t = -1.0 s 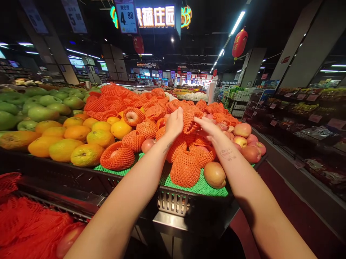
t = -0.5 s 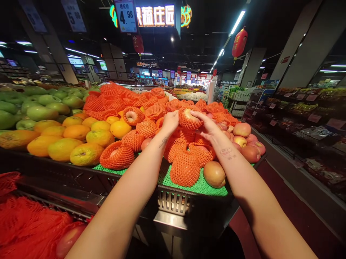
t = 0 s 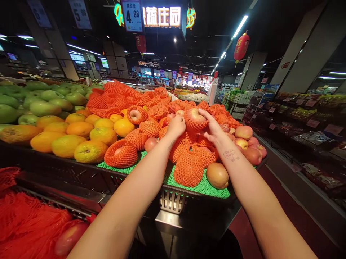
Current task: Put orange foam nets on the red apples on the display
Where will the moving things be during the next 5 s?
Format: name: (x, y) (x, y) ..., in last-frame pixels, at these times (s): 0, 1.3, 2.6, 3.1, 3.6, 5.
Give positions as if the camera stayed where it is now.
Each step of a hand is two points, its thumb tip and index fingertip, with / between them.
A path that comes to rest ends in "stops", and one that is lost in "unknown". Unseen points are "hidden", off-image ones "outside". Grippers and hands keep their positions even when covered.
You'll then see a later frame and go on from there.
red-yellow apple: (197, 116) (160, 158) (161, 165) stops
orange foam net: (195, 123) (163, 162) (161, 171) stops
orange foam net: hidden hidden hidden hidden (95, 102) (203, 114)
left hand: (186, 119)/(187, 123) (168, 168)/(154, 138) unknown
right hand: (197, 108)/(193, 113) (188, 118)/(189, 118) (190, 118)/(192, 121) (191, 118)/(192, 121) (190, 113)/(193, 121) (216, 98)/(194, 110)

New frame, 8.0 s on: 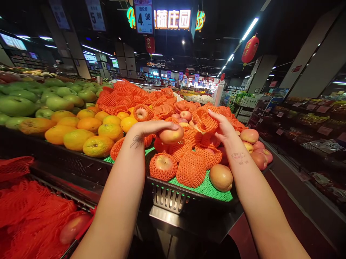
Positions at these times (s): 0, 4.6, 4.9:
red apple: (171, 134) hidden (184, 116)
orange foam net: (207, 122) hidden (185, 114)
right hand: (206, 111)/(205, 111) (188, 132)/(195, 131) (189, 121)/(196, 123)

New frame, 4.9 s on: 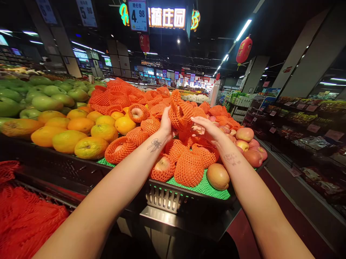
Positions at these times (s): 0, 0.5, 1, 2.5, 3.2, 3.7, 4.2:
red apple: (181, 116) (180, 116) (185, 117) (185, 125) (192, 118) (186, 114) hidden
orange foam net: (182, 113) (181, 114) (186, 117) (185, 125) (191, 118) (186, 115) (174, 126)
left hand: (172, 103)/(183, 108) (170, 106)/(181, 108) (175, 107)/(183, 110) (181, 112)/(187, 117) (180, 111)/(179, 116) (187, 127)/(185, 103) (174, 136)/(168, 118)
right hand: (186, 121)/(193, 122) (187, 126)/(195, 127) (194, 113)/(195, 115) (193, 123)/(191, 118) (193, 121)/(200, 117) (189, 122)/(194, 112) (188, 123)/(191, 117)

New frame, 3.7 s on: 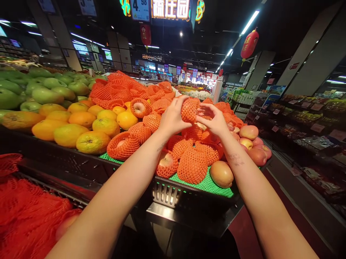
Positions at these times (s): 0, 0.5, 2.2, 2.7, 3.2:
orange foam net: (190, 110) (177, 122) (171, 123) stops
left hand: (190, 123)/(189, 98) (177, 132)/(171, 114) unknown
right hand: (193, 118)/(198, 108) (192, 119)/(195, 113) (211, 103)/(211, 106) (214, 102)/(214, 106) (209, 98)/(201, 111)

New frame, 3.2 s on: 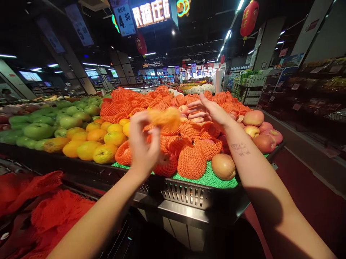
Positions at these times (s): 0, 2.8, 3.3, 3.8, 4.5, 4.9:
yellow-orange foam net: (164, 118) outside hidden hidden hidden hidden
orange foam net: hidden (38, 125) (212, 89) (212, 97) (224, 145) (221, 186)
left hand: (156, 129)/(152, 118) outside (197, 102)/(204, 96) (200, 95)/(207, 92) (211, 134)/(214, 126) (202, 169)/(228, 164)
right hand: (190, 94)/(189, 108) (187, 92)/(172, 98) (226, 75)/(218, 78) (221, 83)/(221, 80) (239, 145)/(241, 132) (230, 172)/(232, 157)

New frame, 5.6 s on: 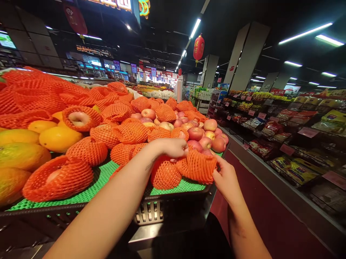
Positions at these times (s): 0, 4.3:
orange foam net: (197, 166) (190, 104)
left hand: (184, 161)/(182, 158) (162, 102)/(165, 109)
right hand: (209, 165)/(206, 163) (180, 105)/(193, 90)

